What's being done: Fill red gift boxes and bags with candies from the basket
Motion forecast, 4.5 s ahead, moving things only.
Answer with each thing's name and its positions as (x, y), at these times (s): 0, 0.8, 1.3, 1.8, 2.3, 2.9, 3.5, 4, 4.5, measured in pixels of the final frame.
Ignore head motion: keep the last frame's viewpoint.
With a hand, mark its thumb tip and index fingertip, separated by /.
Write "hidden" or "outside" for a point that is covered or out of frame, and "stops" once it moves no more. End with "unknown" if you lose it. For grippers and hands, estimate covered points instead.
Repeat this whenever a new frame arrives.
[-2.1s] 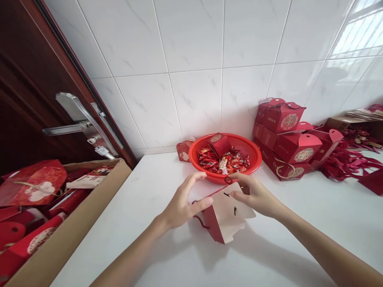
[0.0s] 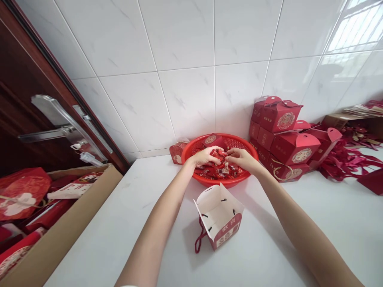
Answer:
handful of red wrapped candies: hidden hidden hidden (224, 161) (222, 154) (221, 150) (232, 148) (241, 147) (240, 148)
left hand: (221, 164)/(225, 151) (214, 173)/(216, 171) (225, 181)/(230, 170) (220, 175)/(228, 166) (221, 160)/(226, 150) (221, 154)/(222, 145) (220, 150)/(222, 150) (218, 167)/(226, 158) (220, 166)/(224, 159)
right hand: (225, 158)/(225, 156) (225, 160)/(225, 160) (226, 159)/(225, 158) (226, 159)/(226, 157) (222, 158)/(223, 156) (226, 158)/(226, 157) (227, 153)/(228, 151) (238, 140)/(238, 142) (238, 139)/(237, 142)

